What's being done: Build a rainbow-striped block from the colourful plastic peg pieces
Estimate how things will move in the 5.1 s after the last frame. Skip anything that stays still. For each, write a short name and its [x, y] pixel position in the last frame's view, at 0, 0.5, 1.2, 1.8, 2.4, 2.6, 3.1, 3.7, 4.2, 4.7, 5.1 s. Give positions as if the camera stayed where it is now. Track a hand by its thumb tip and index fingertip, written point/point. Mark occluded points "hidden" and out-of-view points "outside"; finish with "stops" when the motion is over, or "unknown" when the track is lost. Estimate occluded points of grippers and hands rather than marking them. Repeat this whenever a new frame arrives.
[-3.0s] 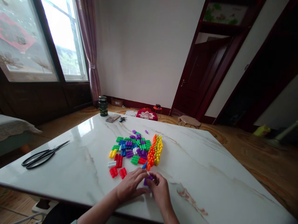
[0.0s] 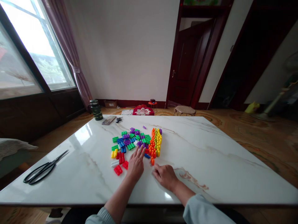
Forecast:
purple peg piece: hidden hidden hidden hidden hidden hidden hidden hidden [135, 134] [145, 161] [148, 166]
purple peg piece: hidden hidden hidden hidden hidden hidden hidden hidden [134, 136] [143, 165] [145, 169]
left hand: [139, 160]/[145, 148] [137, 159]/[140, 147] [142, 153]/[148, 140] [134, 144]/[138, 141] [146, 143]/[150, 138] [145, 144]/[147, 140] [135, 134]/[136, 129] [139, 134]/[138, 130] [138, 131]/[135, 127] [149, 165]/[146, 153] [149, 171]/[149, 154]
right hand: [154, 172]/[154, 171] [154, 172]/[155, 172] [155, 171]/[155, 173] [155, 171]/[154, 173] [155, 171]/[154, 173] [155, 171]/[155, 173] [154, 171]/[155, 173] [155, 171]/[155, 173] [155, 170]/[155, 172] [156, 167]/[155, 166] [155, 167]/[149, 162]

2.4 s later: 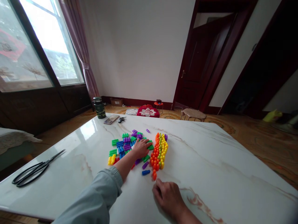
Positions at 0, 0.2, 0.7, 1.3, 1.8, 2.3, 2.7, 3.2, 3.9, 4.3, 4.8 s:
purple peg piece: hidden hidden hidden hidden [137, 139] [146, 175] [148, 182] [151, 186] [173, 149] [170, 142] [167, 142]
purple peg piece: hidden hidden hidden hidden [136, 142] [142, 182] [144, 187] [144, 189] [142, 178] [141, 177] [142, 179]
left hand: [149, 150]/[153, 144] [147, 151]/[150, 147] [138, 138]/[138, 133] [141, 138]/[141, 133] [141, 136]/[137, 132] [150, 181]/[148, 164] [149, 189]/[151, 167] [147, 190]/[154, 172] [144, 180]/[149, 165] [145, 177]/[149, 167] [143, 169]/[147, 165]
right hand: [156, 188]/[156, 190] [156, 188]/[156, 190] [156, 188]/[156, 191] [157, 189]/[156, 191] [157, 188]/[156, 190] [159, 184]/[157, 182] [157, 185]/[150, 178] [156, 189]/[149, 179] [172, 152]/[172, 148] [169, 145]/[168, 142] [169, 161]/[168, 157]

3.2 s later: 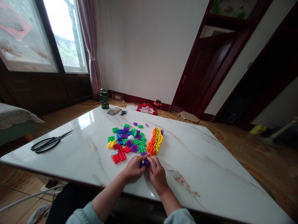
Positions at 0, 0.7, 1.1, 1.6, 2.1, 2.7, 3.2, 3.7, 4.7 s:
purple peg piece: [147, 164] [167, 141] [165, 136] stops
purple peg piece: [142, 164] [141, 158] [140, 157] [141, 157] [143, 163] [148, 161] [152, 163] [165, 140] [164, 138]
left hand: [143, 167]/[150, 155] [141, 160]/[146, 150] [142, 158]/[146, 151] [142, 151]/[145, 149] [143, 155]/[147, 154] [148, 160]/[148, 160] [149, 162]/[148, 162] [147, 154]/[146, 160] [142, 152]/[143, 155]
right hand: [151, 167]/[146, 158] [166, 143]/[167, 141] [164, 138]/[163, 136] [163, 148]/[163, 146] [147, 164]/[143, 158] [146, 164]/[150, 159] [154, 166]/[155, 161] [164, 143]/[165, 141] [145, 166]/[147, 173]

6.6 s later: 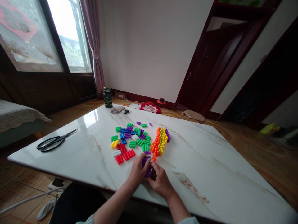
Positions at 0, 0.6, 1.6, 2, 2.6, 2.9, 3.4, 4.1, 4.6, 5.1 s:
purple peg piece: [149, 172] [154, 166] [160, 160] [161, 163] [160, 164] [156, 166] [155, 164] [155, 160] [172, 149] [168, 143]
left hand: [149, 159]/[148, 161] [149, 160]/[149, 161] [147, 162]/[150, 160] [147, 162]/[151, 160] [148, 162]/[151, 161] [153, 165]/[154, 163] [152, 163]/[152, 163] stops
right hand: [148, 178]/[147, 166] [154, 172]/[155, 161] [157, 158]/[156, 156] [158, 159]/[158, 160] [155, 160]/[155, 158] [158, 160]/[155, 155] [155, 162]/[156, 155] [157, 161]/[157, 160] [171, 151]/[174, 152] [168, 146]/[169, 145]

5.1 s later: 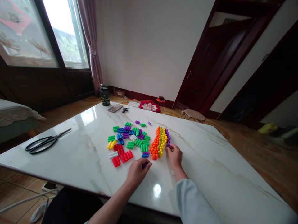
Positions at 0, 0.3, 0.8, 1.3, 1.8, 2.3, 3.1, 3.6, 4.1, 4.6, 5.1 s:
purple peg piece: [144, 165] [144, 166] [145, 163] [149, 167] [151, 167] [164, 160] [168, 147] stops
left hand: [150, 164]/[150, 166] [150, 164]/[150, 166] [145, 166]/[149, 159] [151, 164]/[147, 164] [150, 165]/[152, 161] [152, 165]/[152, 159] [152, 162]/[152, 159] [151, 161]/[151, 159] [138, 148]/[141, 148] [130, 130]/[130, 127] [126, 138]/[126, 135]
right hand: [168, 147]/[169, 146] [168, 147]/[168, 145] [166, 156]/[166, 155] [149, 172]/[151, 163] [150, 172]/[152, 165] [162, 163]/[166, 159] [167, 149]/[169, 147] [171, 152]/[170, 155] [149, 170]/[149, 173] [148, 170]/[147, 169] [149, 170]/[147, 170]

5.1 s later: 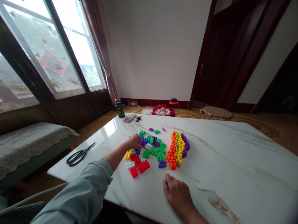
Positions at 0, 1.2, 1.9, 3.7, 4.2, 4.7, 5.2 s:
purple peg piece: hidden [162, 164] [170, 174] [172, 172] [191, 166] [189, 154] [187, 154]
purple peg piece: hidden [155, 161] [161, 172] hidden [160, 172] stops
left hand: [141, 146]/[141, 144] [163, 161]/[161, 158] [169, 175]/[167, 170] unknown
right hand: [167, 181]/[165, 180] [165, 179]/[166, 170] [169, 177]/[167, 173] [169, 178]/[172, 169] [188, 169]/[192, 162] [190, 158]/[192, 152] [190, 160]/[189, 156]

